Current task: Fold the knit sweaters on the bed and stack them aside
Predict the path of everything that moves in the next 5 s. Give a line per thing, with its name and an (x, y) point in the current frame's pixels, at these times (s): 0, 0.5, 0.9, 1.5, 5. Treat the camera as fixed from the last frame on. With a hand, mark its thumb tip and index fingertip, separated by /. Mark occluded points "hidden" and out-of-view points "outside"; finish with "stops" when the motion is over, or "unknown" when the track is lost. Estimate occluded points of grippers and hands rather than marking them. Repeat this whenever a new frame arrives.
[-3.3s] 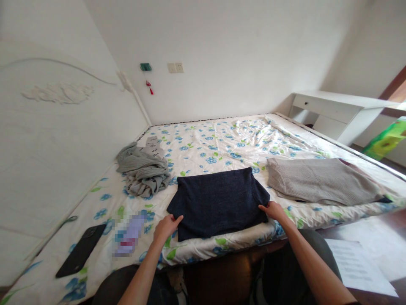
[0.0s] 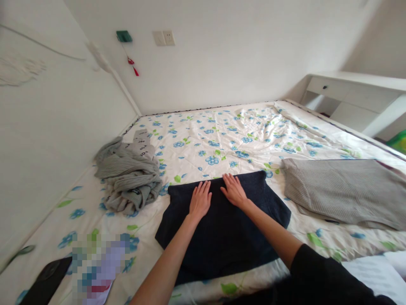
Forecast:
left hand: (208, 191)/(208, 181) (185, 191)/(178, 184) (211, 189)/(211, 179) (182, 196)/(177, 187) (244, 225)/(235, 225)
right hand: (224, 185)/(225, 174) (248, 180)/(252, 172) (219, 187)/(218, 177) (256, 184)/(259, 175) (405, 223)/outside

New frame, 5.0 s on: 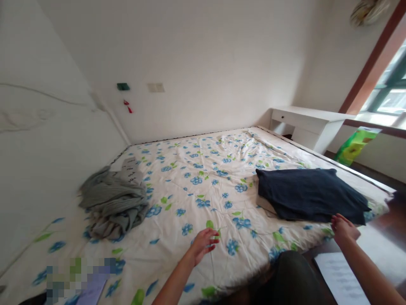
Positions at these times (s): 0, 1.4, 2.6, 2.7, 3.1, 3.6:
gray-green cable-knit sweater: (114, 203) hidden (180, 235) (178, 233) (174, 239) (172, 258)
right hand: (333, 213)/(338, 215) (225, 233)/(219, 232) (215, 251)/(208, 242) (214, 261)/(207, 255) (199, 279)/(194, 278) (198, 215)/(195, 216)

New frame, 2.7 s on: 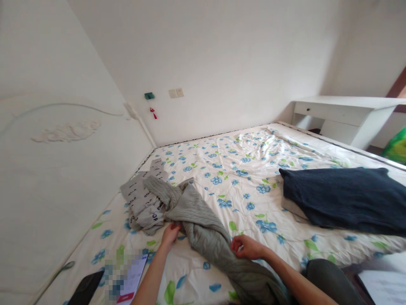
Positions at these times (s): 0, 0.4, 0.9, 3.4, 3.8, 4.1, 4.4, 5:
gray-green cable-knit sweater: (203, 229) (200, 238) (197, 264) hidden (215, 213) (222, 225) (221, 219) (222, 240)
left hand: (185, 221)/(180, 225) (213, 208)/(213, 205) (212, 238)/(210, 211) unknown
right hand: (239, 260)/(231, 253) (226, 277)/(221, 275) (222, 213)/(219, 214) unknown

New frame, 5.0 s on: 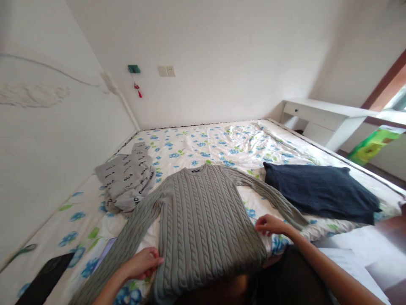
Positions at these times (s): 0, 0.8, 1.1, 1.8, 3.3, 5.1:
right hand: (258, 229)/(261, 230) (316, 159)/(314, 162) unknown

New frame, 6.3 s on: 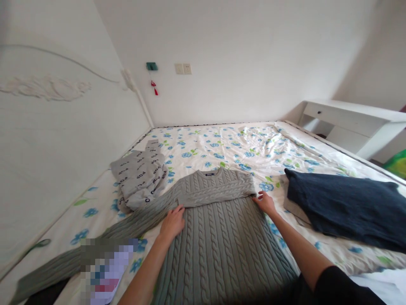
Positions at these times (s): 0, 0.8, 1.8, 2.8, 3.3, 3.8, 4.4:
left hand: (179, 219)/(185, 210) (179, 215)/(183, 214) (198, 201)/(199, 191) (77, 261)/(76, 251) unknown
right hand: (254, 198)/(258, 195) (252, 196)/(254, 190) (226, 195)/(227, 185) (250, 210)/(250, 198) (248, 238)/(246, 222) (247, 231)/(244, 218) (252, 217)/(249, 212)

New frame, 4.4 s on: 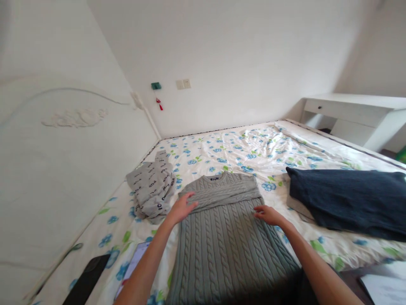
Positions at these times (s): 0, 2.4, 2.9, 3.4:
left hand: (197, 203)/(195, 194) (201, 201)/(202, 198) (196, 203)/(195, 196) (191, 214)/(194, 208)
right hand: (255, 215)/(253, 210) (249, 197)/(249, 188) (250, 197)/(249, 189) (257, 200)/(254, 187)

